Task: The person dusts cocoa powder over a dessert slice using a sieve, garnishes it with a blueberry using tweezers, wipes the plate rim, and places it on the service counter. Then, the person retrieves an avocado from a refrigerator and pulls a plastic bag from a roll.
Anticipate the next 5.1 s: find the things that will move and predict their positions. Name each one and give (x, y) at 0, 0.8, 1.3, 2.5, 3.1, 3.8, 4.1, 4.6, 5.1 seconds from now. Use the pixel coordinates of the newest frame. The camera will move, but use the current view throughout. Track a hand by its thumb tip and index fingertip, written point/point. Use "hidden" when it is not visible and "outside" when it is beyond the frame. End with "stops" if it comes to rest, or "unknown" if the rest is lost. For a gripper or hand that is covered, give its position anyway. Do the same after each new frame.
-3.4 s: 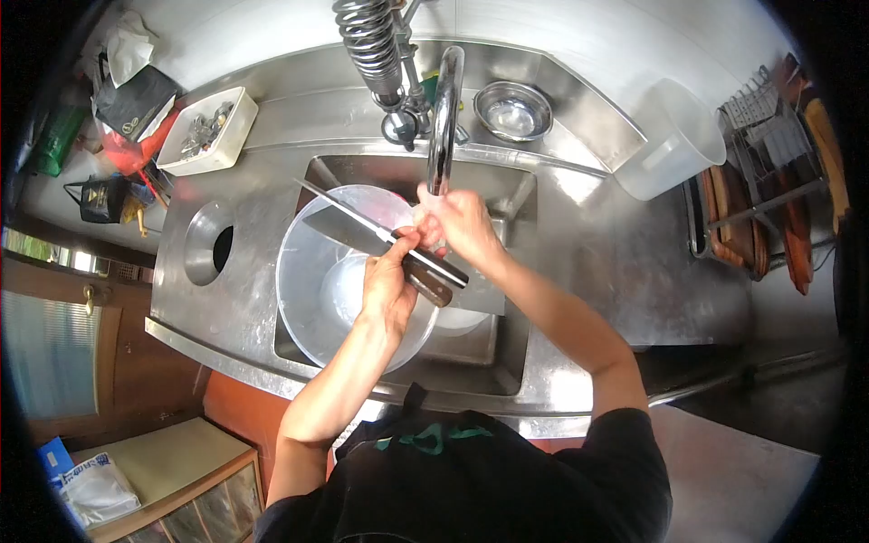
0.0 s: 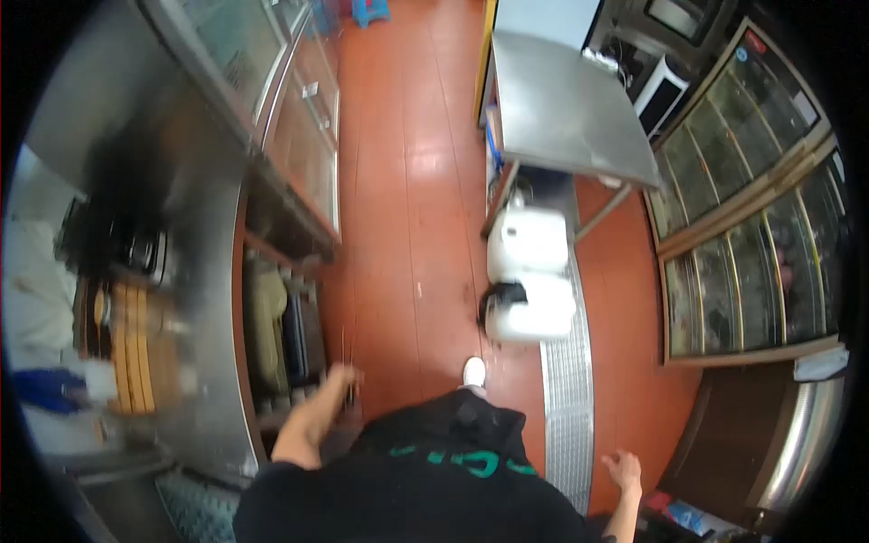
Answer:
chef's knife with black handle: hidden (356, 30) (432, 13) outside outside stops
metal spatula with wooden handle: hidden (353, 30) hidden outside outside outside outside hidden hidden
left hand: (363, 371)/(357, 374) (360, 25)/(372, 32) (369, 21)/(371, 23) outside outside outside outside stops
right hand: (604, 461)/(616, 452) (367, 29)/(365, 36) (434, 12)/(436, 13) outside outside outside outside outside outside

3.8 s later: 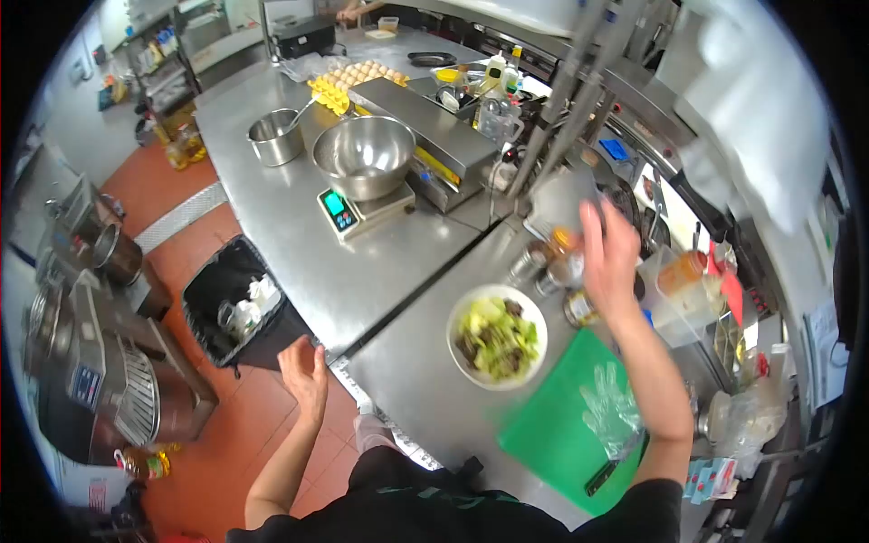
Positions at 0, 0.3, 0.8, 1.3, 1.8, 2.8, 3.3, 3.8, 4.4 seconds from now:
metal spatula with wooden handle: (501, 165) (463, 58) hidden hidden hidden hidden hidden hidden hidden
metal sieve with wire handle: (668, 448) (668, 448) (668, 448) (668, 448) (674, 453) (673, 522) (674, 528) (666, 531) (665, 537)
left hand: (320, 348)/(306, 340) (316, 271)/(296, 255) (322, 265)/(308, 260) (341, 298)/(319, 290) (650, 501)/(651, 493) (681, 516)/(670, 518) (676, 517)/(666, 521) (671, 520)/(659, 523) (670, 521)/(657, 530)
right hand: (586, 208)/(587, 207) (471, 48)/(480, 54) (444, 132)/(457, 123) (632, 510)/(645, 519) (650, 509)/(672, 495) outside outside outside outside

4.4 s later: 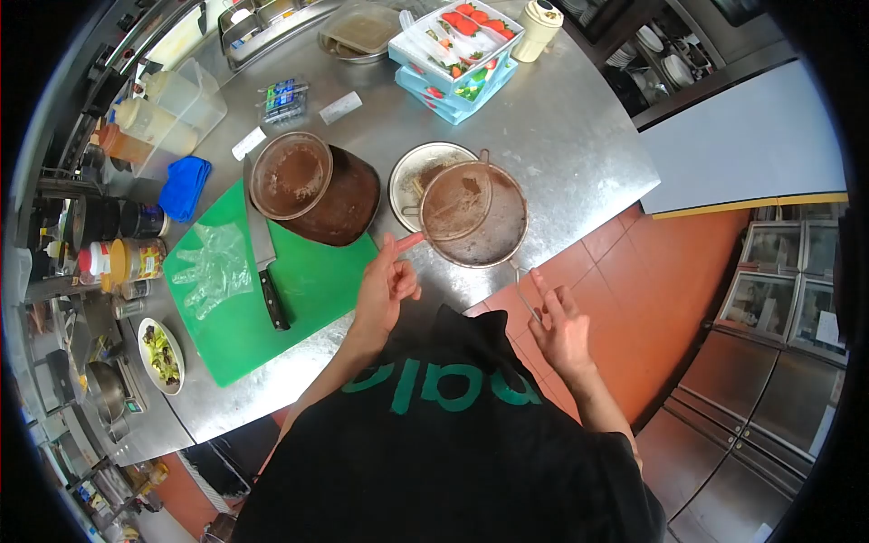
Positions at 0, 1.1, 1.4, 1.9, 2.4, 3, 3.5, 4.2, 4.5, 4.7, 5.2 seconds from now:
metal sieve with wire handle: (474, 213) (465, 170) (449, 186) (426, 197) (432, 189) (429, 180) (283, 180) (289, 178) (290, 191) (288, 194) (278, 191)
dark brown oval tray: (330, 200) (330, 200) (330, 200) (330, 200) (330, 200) (330, 200) (329, 199) (320, 207) (315, 232) (313, 239) (303, 235)
left hand: (379, 236)/(417, 243) (368, 191)/(404, 198) (360, 200)/(396, 203) (330, 221)/(370, 219) (318, 224)/(362, 218) (331, 267)/(345, 269) (308, 237)/(293, 229) (304, 239)/(287, 234) (297, 258)/(280, 249) (298, 264)/(282, 253) (281, 293)/(280, 294)
right hand: (539, 318)/(539, 273) (537, 277)/(528, 227) (533, 284)/(524, 233) (515, 294)/(500, 247) (522, 290)/(509, 242) (526, 293)/(512, 242) (340, 266)/(341, 226) (322, 275)/(328, 262) (340, 273)/(349, 271) (349, 279)/(357, 275) (366, 295)/(367, 290)

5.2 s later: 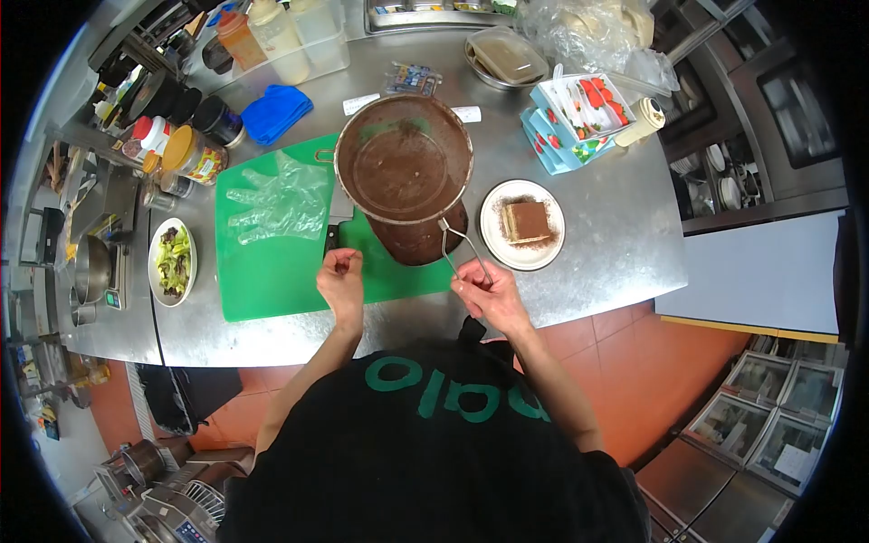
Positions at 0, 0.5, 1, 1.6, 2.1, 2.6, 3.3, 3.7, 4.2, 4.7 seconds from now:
metal sieve with wire handle: (403, 159) (479, 140) (513, 191) (578, 228) (572, 219) (558, 216) (558, 215) (557, 216) (560, 213) (546, 224)
small metal bowl of cocoa powder: (403, 155) (403, 155) (393, 160) (572, 198) (575, 197) (565, 202) (506, 172) (406, 187) (414, 190) (414, 190)
left hand: (355, 253)/(354, 253) (361, 211)/(357, 213) (355, 190)/(340, 172) (532, 213)/(551, 182) (534, 218)/(563, 197) (521, 226)/(553, 206) (467, 201)/(460, 171) (380, 215)/(362, 201) (468, 230)/(473, 241) (474, 221)/(491, 243)
right hand: (455, 285)/(458, 281) (497, 261)/(502, 258) (520, 303)/(525, 303) (562, 325)/(565, 327) (562, 318)/(563, 322) (552, 316)/(555, 320) (553, 318)/(556, 322) (560, 326)/(561, 331) (558, 325)/(560, 329) (548, 331)/(549, 337)

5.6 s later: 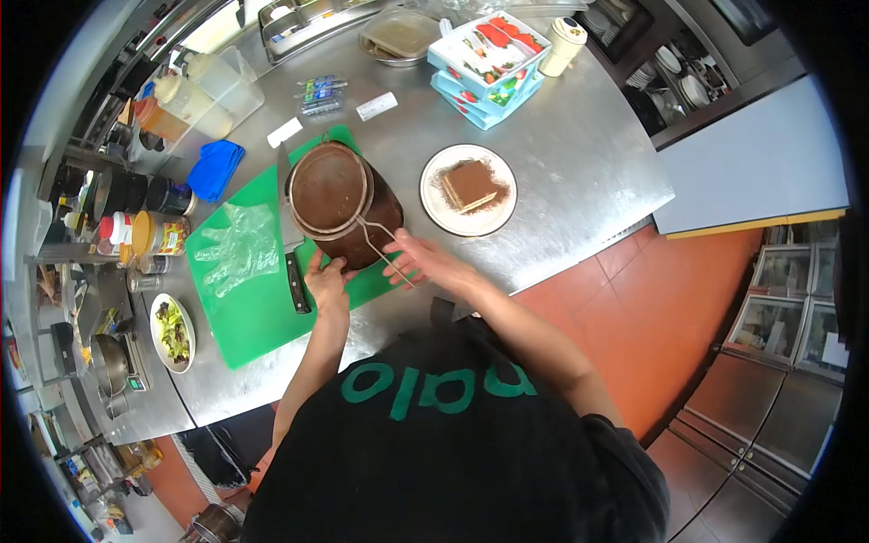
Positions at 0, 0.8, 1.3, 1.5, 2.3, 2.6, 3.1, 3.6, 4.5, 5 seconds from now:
metal sieve with wire handle: (329, 187) outside hidden hidden hidden hidden hidden hidden hidden hidden
small metal bowl of cocoa powder: (330, 198) (451, 7) hidden hidden hidden hidden hidden hidden hidden hidden
dark brown oval tray: (358, 224) (493, 51) hidden hidden hidden hidden hidden hidden hidden hidden
clear plastic blueberry box: (322, 96) (322, 96) (322, 96) (322, 96) (322, 96) (322, 96) (312, 99) (298, 222) (315, 365) (275, 352)
metal tweezers: hidden hidden hidden hidden hidden hidden hidden hidden (214, 370) (243, 340)
left hand: (341, 260)/(322, 248) (322, 254)/(309, 219) (294, 273)/(300, 259) (285, 269)/(290, 259) (294, 275)/(304, 277) (263, 183)/(257, 180) (311, 195)/(314, 194) (231, 216)/(272, 181) (236, 358)/(265, 345) (209, 354)/(225, 330)
right hand: (399, 229)/(388, 255) (670, 78)/(646, 75) unknown

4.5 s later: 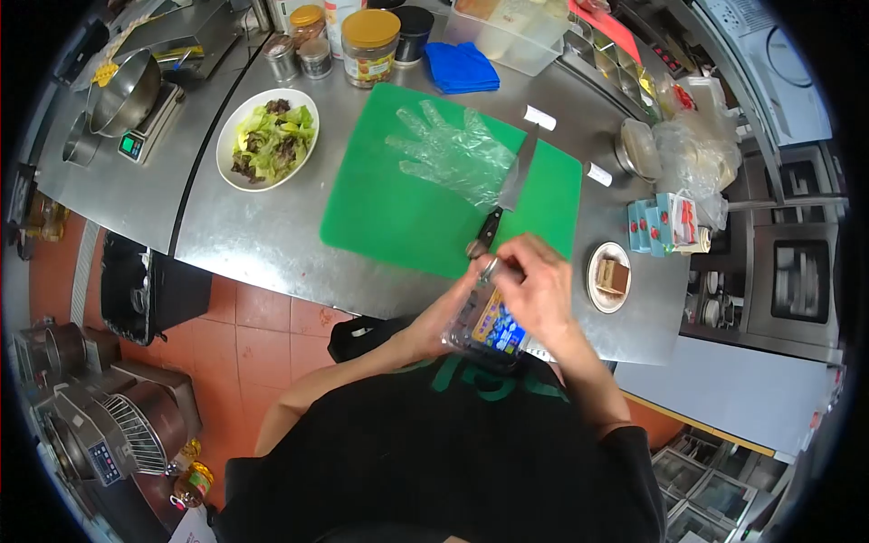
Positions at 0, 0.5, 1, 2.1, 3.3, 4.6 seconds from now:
clear plastic blueberry box: (492, 320) (458, 279) (478, 320) (505, 282) (511, 305) (520, 293)
metal tweezers: (486, 265) (534, 266) (528, 294) hidden (559, 293) (649, 285)
left hand: (467, 263)/(504, 278) (419, 226)/(478, 229) (441, 262)/(488, 270) (479, 216)/(533, 233) (504, 250)/(547, 271) (543, 277)/(532, 258)
right hand: (487, 262)/(505, 258) (538, 242)/(512, 257) (519, 289)/(523, 283) (539, 349)/(545, 307) (575, 314)/(572, 288) (649, 287)/(651, 282)

